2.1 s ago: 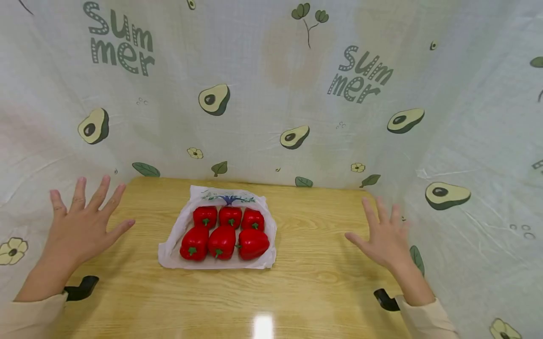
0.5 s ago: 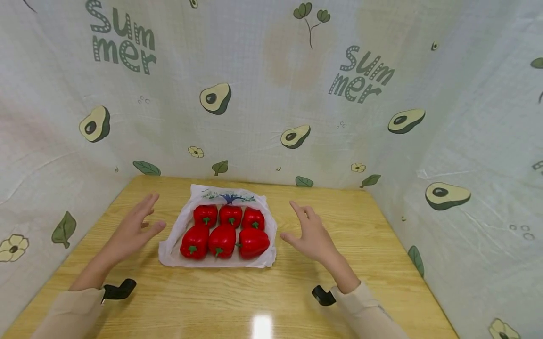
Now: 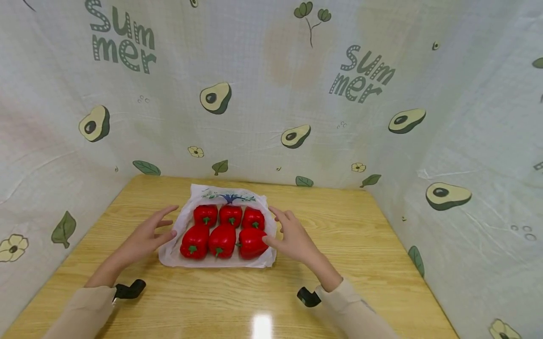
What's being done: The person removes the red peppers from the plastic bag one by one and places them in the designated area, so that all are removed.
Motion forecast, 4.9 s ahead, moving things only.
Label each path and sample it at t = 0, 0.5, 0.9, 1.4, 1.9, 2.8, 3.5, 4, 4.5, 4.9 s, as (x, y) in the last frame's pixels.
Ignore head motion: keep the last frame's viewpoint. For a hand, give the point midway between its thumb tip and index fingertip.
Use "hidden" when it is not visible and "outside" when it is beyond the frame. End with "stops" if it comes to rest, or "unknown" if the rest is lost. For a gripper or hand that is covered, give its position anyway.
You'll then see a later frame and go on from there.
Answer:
red bell pepper: (252, 243) (252, 243) (252, 243) (249, 243) (250, 242) (253, 241) (255, 242) (255, 243) (262, 240) (289, 224)
left hand: (174, 222) (180, 230) stops
right hand: (267, 225) (253, 232) (246, 237) (242, 242) (244, 241) (251, 242) (253, 243) (253, 244) (263, 241) (292, 228)

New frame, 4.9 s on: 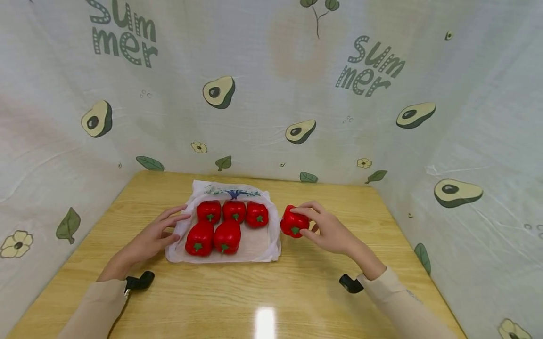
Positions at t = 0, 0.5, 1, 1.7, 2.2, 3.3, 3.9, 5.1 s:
red bell pepper: (294, 222) (306, 212) (309, 208) (304, 205) stops
right hand: (297, 225) (310, 212) (311, 206) (306, 203) (305, 202) (297, 195) (268, 207) (228, 234)

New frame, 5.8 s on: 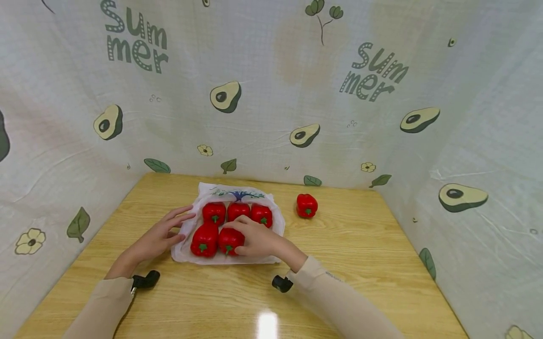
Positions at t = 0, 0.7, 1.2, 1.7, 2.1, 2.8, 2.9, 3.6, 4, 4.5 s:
red bell pepper: (231, 241) (231, 242) (239, 242) (270, 231) (311, 224) (344, 212) (344, 211) (339, 210) stops
right hand: (228, 241) (227, 244) (235, 244) (268, 234) (311, 226) (346, 212) (347, 210) (341, 208) stops

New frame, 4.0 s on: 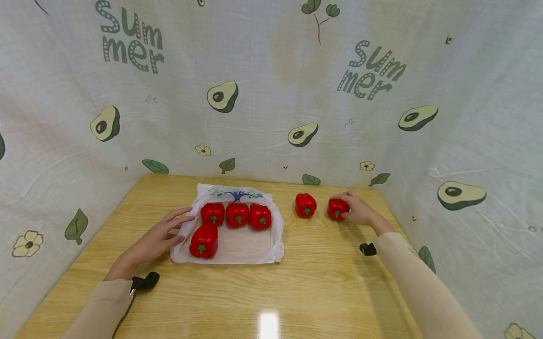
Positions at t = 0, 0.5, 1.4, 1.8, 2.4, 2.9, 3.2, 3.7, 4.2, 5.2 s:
right hand: (341, 208) (341, 208) (334, 200) (307, 200) (275, 205) (246, 214) (236, 219) (218, 228) (205, 236) (198, 242)

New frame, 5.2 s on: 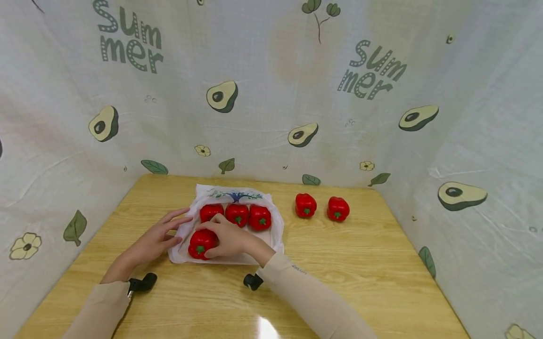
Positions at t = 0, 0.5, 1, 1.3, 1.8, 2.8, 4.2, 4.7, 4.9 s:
red bell pepper: (203, 244) (205, 244) (227, 235) (246, 229) (290, 228) (357, 234) (364, 212) stops
right hand: (198, 243) (202, 244) (227, 235) (247, 230) (292, 230) (363, 236) (369, 211) stops

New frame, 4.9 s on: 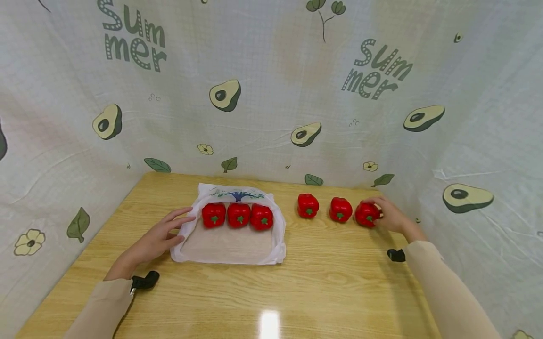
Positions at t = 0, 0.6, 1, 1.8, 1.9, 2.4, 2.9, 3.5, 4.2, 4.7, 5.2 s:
right hand: (374, 214) (372, 205) (348, 199) (278, 217) (271, 220) (265, 216) (263, 214) (260, 218) (257, 219) (257, 220) (267, 222)

